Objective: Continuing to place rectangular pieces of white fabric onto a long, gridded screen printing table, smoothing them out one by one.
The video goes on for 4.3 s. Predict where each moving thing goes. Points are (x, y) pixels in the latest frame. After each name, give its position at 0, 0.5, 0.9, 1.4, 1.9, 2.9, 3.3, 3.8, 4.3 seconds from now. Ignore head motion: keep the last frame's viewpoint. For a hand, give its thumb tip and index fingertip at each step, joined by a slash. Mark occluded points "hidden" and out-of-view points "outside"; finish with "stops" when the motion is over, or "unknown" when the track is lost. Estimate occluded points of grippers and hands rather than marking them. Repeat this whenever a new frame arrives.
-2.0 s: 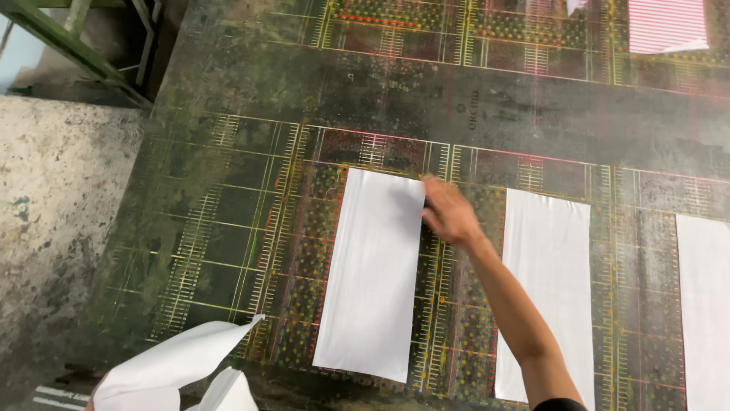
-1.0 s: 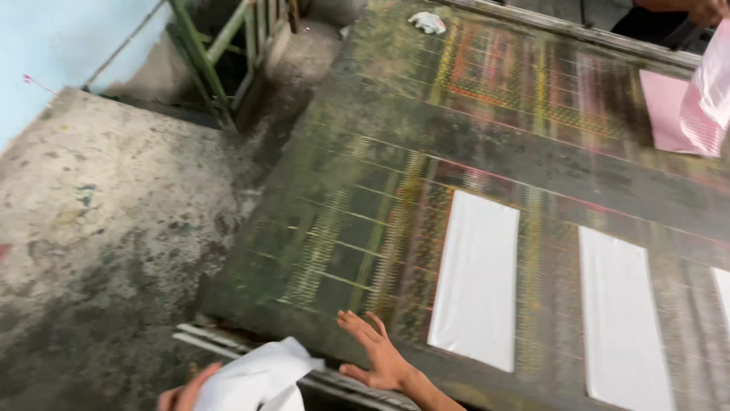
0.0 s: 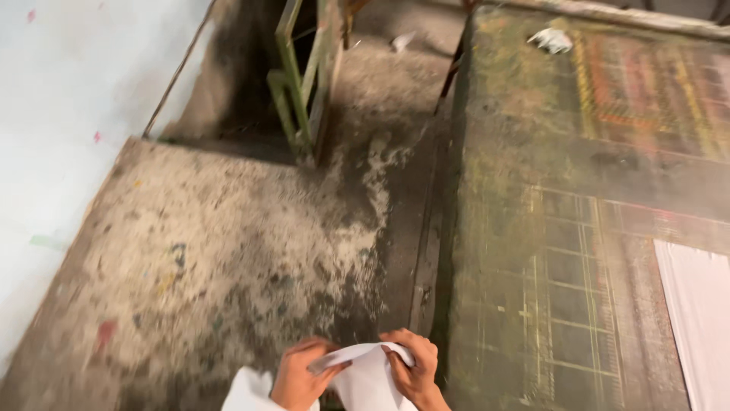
stack of white fabric pieces: (249, 394) (266, 402) (281, 409) (309, 404) (289, 180) outside outside outside (676, 141)
white fabric rectangle: (365, 377) (364, 373) (369, 367) (376, 342) (368, 181) (597, 49) (698, 91) outside outside
left hand: (348, 361)/(327, 361) (352, 373)/(353, 365) (341, 341)/(344, 333) (336, 332)/(335, 326) (358, 165)/(360, 161) outside outside outside outside
right hand: (386, 345)/(384, 342) (400, 343)/(400, 347) (404, 334)/(402, 336) (403, 304)/(407, 306) (418, 179)/(414, 181) (623, 70)/(620, 80) outside outside (711, 221)/(715, 228)

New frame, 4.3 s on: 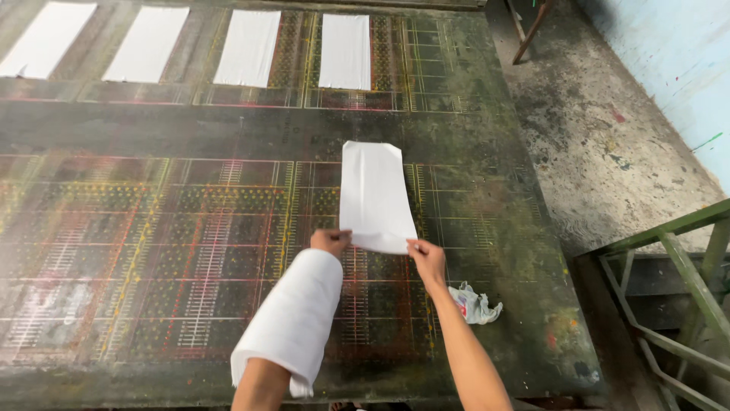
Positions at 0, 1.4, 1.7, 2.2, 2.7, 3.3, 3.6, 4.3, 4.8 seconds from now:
stack of white fabric pieces: (287, 320) (284, 406) outside outside outside (298, 369) (245, 358) (30, 397) outside
white fabric rectangle: (376, 196) (371, 250) (369, 259) (369, 264) stops
left hand: (350, 238)/(349, 235) (335, 328)/(333, 320) (337, 337)/(335, 330) (336, 348)/(335, 340) (336, 346)/(334, 339) (333, 291)/(335, 286) (286, 267)/(290, 262) (114, 274)/(122, 270) (51, 258)/(60, 245)
right hand: (408, 246)/(406, 241) (402, 326)/(403, 319) (403, 336)/(405, 329) (403, 345)/(404, 339) (402, 344)/(402, 341) (330, 377)/(329, 356) (287, 348)/(289, 335) (104, 372)/(103, 374) outside/(90, 405)

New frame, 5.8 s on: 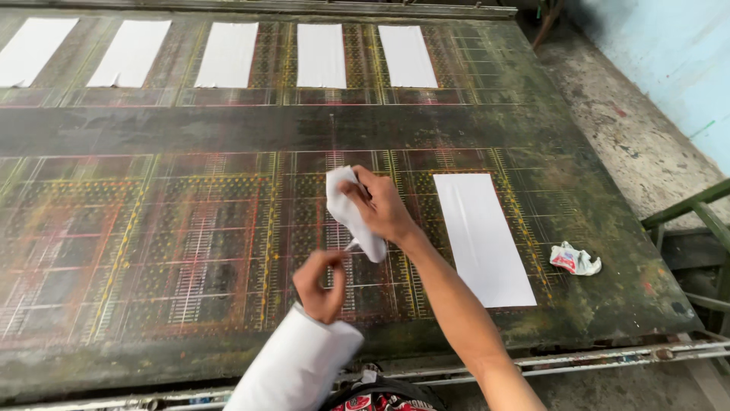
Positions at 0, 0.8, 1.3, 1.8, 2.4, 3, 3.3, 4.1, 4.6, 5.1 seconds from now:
stack of white fabric pieces: (294, 365) (283, 352) (264, 260) (284, 266) (290, 361) (287, 388) (285, 392) (288, 389) (260, 345) (73, 243)
white fabric rectangle: (351, 211) (390, 287) (364, 184) (356, 143) (353, 218) (352, 233) (352, 234) (351, 237) stops
white fabric rectangle: hidden hidden hidden hidden hidden hidden hidden hidden (335, 236) (217, 116)
left hand: (344, 260)/(348, 253) (372, 283)/(360, 274) (329, 135)/(322, 136) (335, 161)/(332, 167) (332, 276)/(333, 270) (330, 299)/(326, 293) (330, 303)/(326, 298) (328, 305)/(323, 303) (299, 257)/(296, 257) (158, 132)/(155, 130)
right hand: (340, 184)/(350, 194) (454, 274)/(461, 266) (411, 124)/(419, 131) (408, 154)/(401, 165) (386, 271)/(385, 264) (389, 295)/(387, 287) (391, 297)/(390, 290) (392, 300)/(388, 295) (338, 193)/(340, 201) (243, 117)/(244, 118)

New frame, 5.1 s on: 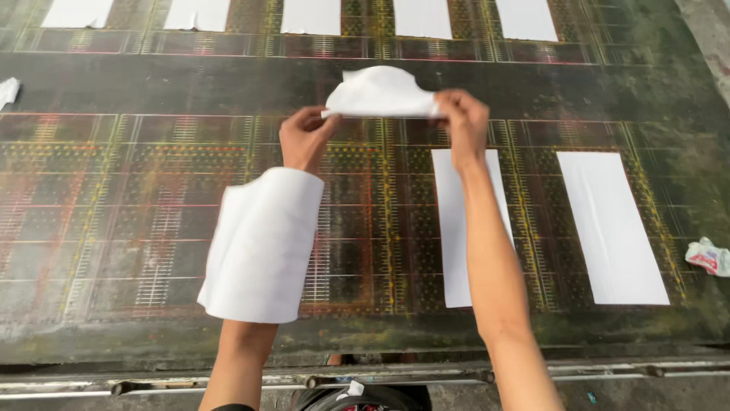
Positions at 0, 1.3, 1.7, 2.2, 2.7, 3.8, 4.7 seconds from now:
stack of white fabric pieces: (262, 245) (251, 381) (250, 389) (249, 387) (200, 306) (53, 354) (33, 402)
white fabric rectangle: (380, 94) (331, 219) (333, 225) stops
white fabric rectangle: hidden hidden hidden hidden (284, 194) (153, 193) (145, 227)
left hand: (342, 121)/(335, 117) (292, 297)/(292, 290) (294, 305)/(293, 298) (292, 304)/(291, 299) (250, 213)/(245, 218) (121, 270)/(122, 265) (113, 315)/(113, 309)
right hand: (437, 105)/(435, 105) (360, 295)/(358, 287) (361, 303)/(360, 295) (363, 298)/(359, 295) (298, 156)/(304, 167) (186, 268)/(187, 260) (180, 311)/(182, 302)

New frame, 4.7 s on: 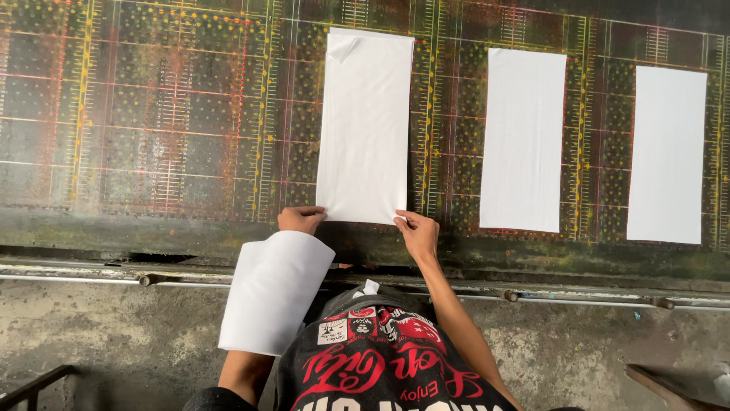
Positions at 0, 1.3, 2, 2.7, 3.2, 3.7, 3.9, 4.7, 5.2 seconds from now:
stack of white fabric pieces: (275, 292) (10, 111) (84, 237) (83, 278) (100, 277) (95, 249) outside outside outside
white fabric rectangle: hidden outside (192, 73) (193, 110) (190, 109) (205, 123) stops
white fabric rectangle: hidden hidden hidden hidden hidden hidden (68, 4) outside outside
left hand: (324, 218)/(321, 211) outside (137, 157)/(135, 150) (141, 203)/(139, 197) (144, 198)/(144, 194) (139, 165)/(139, 163) outside outside outside
right hand: (397, 220)/(396, 212) outside (216, 160)/(217, 152) (206, 205)/(207, 197) (198, 204)/(200, 197) (161, 107)/(171, 111) outside outside outside

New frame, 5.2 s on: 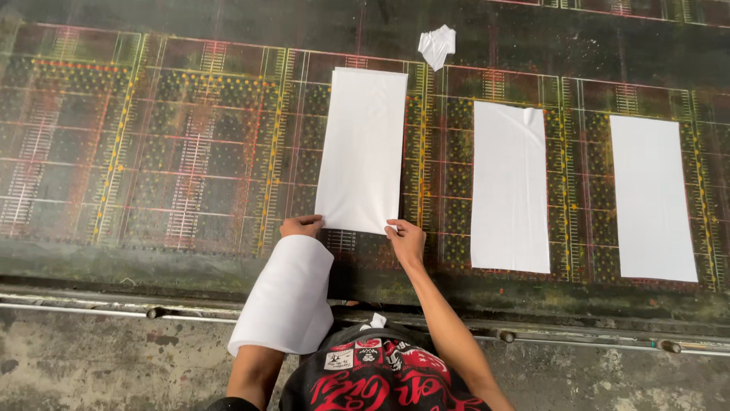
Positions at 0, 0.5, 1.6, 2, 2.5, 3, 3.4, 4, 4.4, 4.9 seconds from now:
stack of white fabric pieces: (283, 295) (278, 315) (253, 270) (36, 192) outside (6, 210) outside (107, 254) (101, 277) (91, 298)
white fabric rectangle: (362, 151) (361, 166) (352, 178) stops
white fabric rectangle: hidden hidden (332, 169) (151, 2) (47, 215) (105, 164) outside (187, 110) (179, 134) (179, 150)
left hand: (318, 225)/(317, 220) (319, 248)/(318, 243) (306, 188)/(303, 189) (145, 75)/(114, 30) (39, 209)/(40, 191) (89, 106)/(88, 96) outside (156, 164)/(154, 168) (148, 204)/(149, 198) (147, 225)/(147, 220)
right hand: (387, 230)/(388, 223) (389, 251)/(390, 244) (333, 131)/(335, 137) (179, 32)/(185, 47) (71, 168)/(79, 177) (123, 60)/(131, 74) outside (198, 181)/(204, 173) (185, 207)/(186, 199) (204, 232)/(206, 225)

